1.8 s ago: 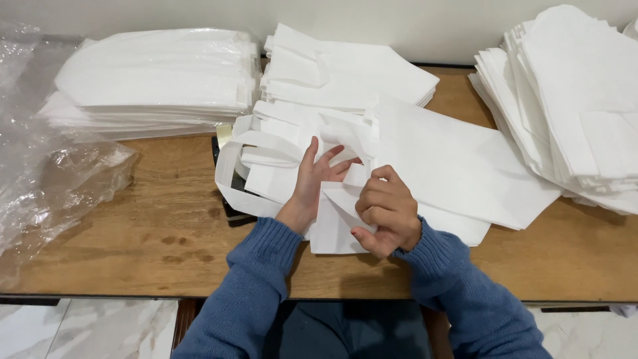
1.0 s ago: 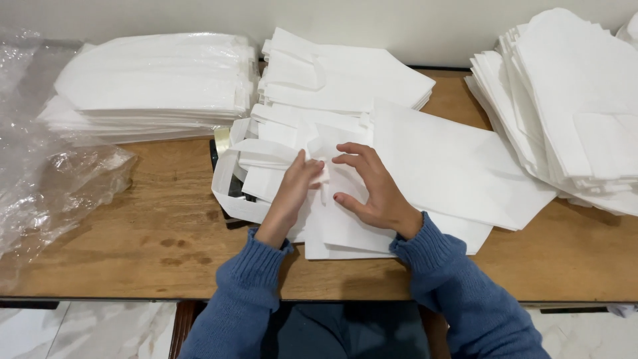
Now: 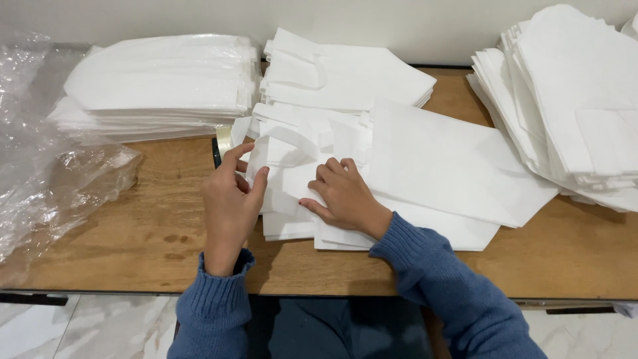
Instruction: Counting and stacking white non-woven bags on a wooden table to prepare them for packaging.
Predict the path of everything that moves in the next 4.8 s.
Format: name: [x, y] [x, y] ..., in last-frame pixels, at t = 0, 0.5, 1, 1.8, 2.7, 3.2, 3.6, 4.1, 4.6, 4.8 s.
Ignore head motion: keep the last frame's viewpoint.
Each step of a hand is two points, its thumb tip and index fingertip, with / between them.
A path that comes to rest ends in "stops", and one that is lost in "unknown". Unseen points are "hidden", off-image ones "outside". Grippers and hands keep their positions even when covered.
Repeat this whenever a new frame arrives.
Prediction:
left hand: [264, 170]/[250, 147] [248, 168]/[237, 148] [239, 158]/[227, 143] [332, 175]/[290, 132] [363, 213]/[378, 201] [359, 219]/[366, 200] [307, 168]/[301, 162] [338, 175]/[316, 158] [316, 168]/[307, 143] [309, 157]/[298, 145]
right hand: [302, 202]/[312, 189] [314, 187]/[325, 197] [313, 186]/[311, 185] [401, 157]/[377, 188] [409, 161]/[385, 186] [320, 215]/[325, 207] [380, 200]/[366, 151] [384, 185]/[362, 158] [346, 245]/[324, 210] [325, 263]/[315, 213]

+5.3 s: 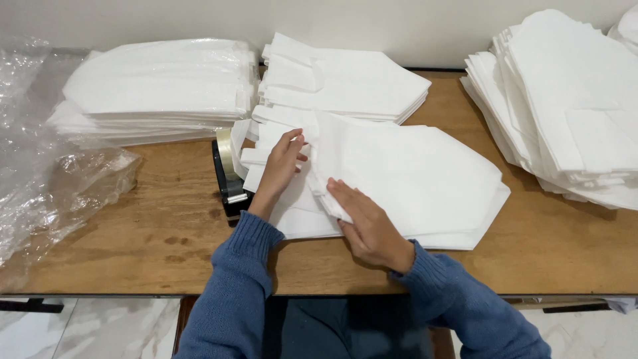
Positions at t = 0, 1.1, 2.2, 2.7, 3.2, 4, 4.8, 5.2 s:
stack of white non-woven bags: [389, 182] [378, 181] [381, 171] [369, 166] [367, 163] stops
left hand: [301, 136]/[299, 133] [303, 131]/[297, 123] [319, 167]/[355, 119] [283, 151]/[276, 141] [315, 188]/[331, 159] [312, 209]/[325, 196] [344, 180]/[348, 178] [349, 190]/[352, 189]
right hand: [340, 221]/[327, 188] [325, 245]/[301, 207] [351, 157]/[343, 173] [372, 191]/[363, 156] [374, 189]/[371, 171] [358, 173]/[343, 154] [363, 176]/[344, 163] [366, 177]/[351, 165]

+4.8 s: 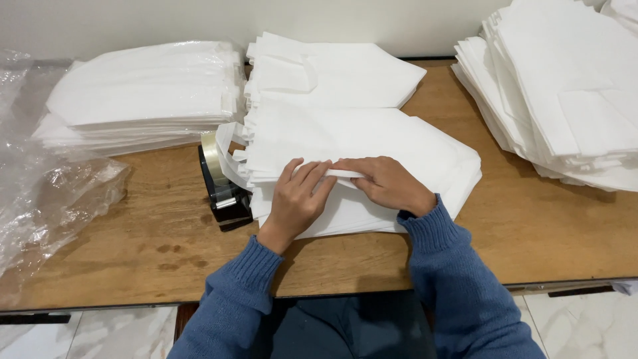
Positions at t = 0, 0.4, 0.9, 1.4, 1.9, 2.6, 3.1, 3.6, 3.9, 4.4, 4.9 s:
left hand: [333, 178]/[337, 177] [339, 189]/[341, 188] [339, 215]/[343, 208] [337, 184]/[339, 183] [362, 234]/[357, 214] [344, 186]/[346, 186] [339, 176]/[342, 176] [339, 225]/[349, 207] [353, 214]/[355, 209] [360, 196]/[354, 200] [366, 199]/[351, 208]
right hand: [351, 174]/[331, 162] [356, 175]/[340, 162] [358, 169]/[349, 161] [346, 204]/[344, 164] [365, 165]/[355, 156] [386, 162]/[366, 161] [366, 184]/[357, 165] [382, 160]/[365, 151] [373, 167]/[361, 161] [354, 188]/[354, 169] [354, 186]/[358, 166]

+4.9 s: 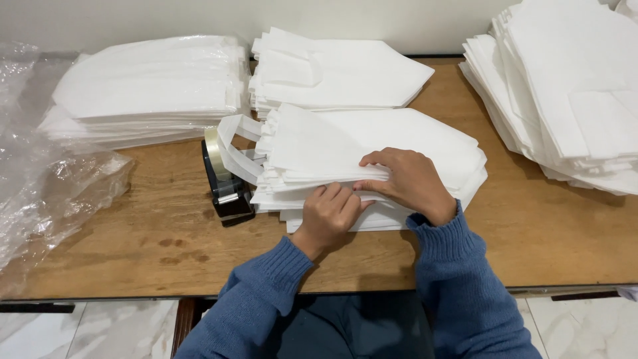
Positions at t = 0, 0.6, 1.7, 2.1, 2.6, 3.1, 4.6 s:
left hand: [368, 197]/[353, 206] [365, 212]/[355, 217] [347, 191]/[345, 191] [348, 177]/[346, 177] [368, 238]/[365, 218] [357, 188]/[357, 188] [340, 227]/[348, 210]
right hand: [356, 184]/[362, 164] [371, 171]/[362, 162] [381, 168]/[370, 158] [359, 180]/[360, 147] [371, 172]/[365, 157] [358, 179]/[359, 158] [370, 178]/[360, 159]

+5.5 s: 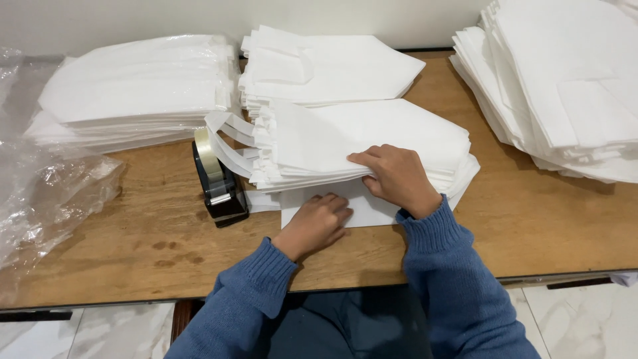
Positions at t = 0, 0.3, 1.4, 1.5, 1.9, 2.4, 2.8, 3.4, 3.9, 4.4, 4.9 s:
stack of white non-woven bags: [361, 152] [366, 158] [365, 163] [368, 162] [381, 141] [383, 159] [380, 167] [383, 168] [385, 163] [382, 162] [380, 162]
black tape dispenser: [218, 177] [218, 177] [218, 177] [218, 177] [218, 177] [218, 177] [218, 177] [218, 177] [211, 172] [168, 180] [154, 191]
left hand: [347, 232]/[347, 216] [342, 218]/[343, 215] [260, 190]/[258, 198] [272, 198]/[258, 198] [293, 192]/[263, 155] [278, 192]/[281, 179] [282, 206]/[269, 190] [275, 190]/[258, 156] [225, 204]/[210, 171] [176, 204]/[152, 173] [177, 216]/[147, 183]
right hand: [362, 174]/[352, 161] [367, 185]/[355, 173] [357, 182]/[357, 172] [364, 172]/[365, 167] [415, 151]/[416, 162] [386, 175]/[393, 168] [367, 218]/[366, 189] [357, 210]/[353, 180] [379, 191]/[372, 172] stops

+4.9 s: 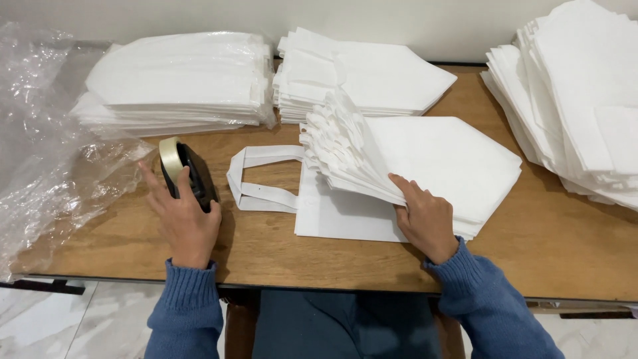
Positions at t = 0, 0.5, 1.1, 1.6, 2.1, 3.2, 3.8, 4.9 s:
stack of white non-woven bags: [407, 170] [410, 169] [409, 169] [429, 143] [411, 169] [411, 176] [399, 175] [379, 158]
left hand: [206, 203]/[183, 169] [255, 195]/[255, 188] [247, 184]/[236, 161] [348, 181]/[333, 149] [328, 170]/[333, 167] [336, 150]/[321, 155] [319, 161]/[316, 164] [286, 190]/[275, 155]
right hand: [400, 200]/[393, 180] [413, 194]/[408, 177] [415, 193]/[410, 178] [453, 165]/[457, 159] [410, 195]/[407, 176] [358, 245]/[369, 200] [487, 168]/[516, 168] [495, 181]/[512, 141]

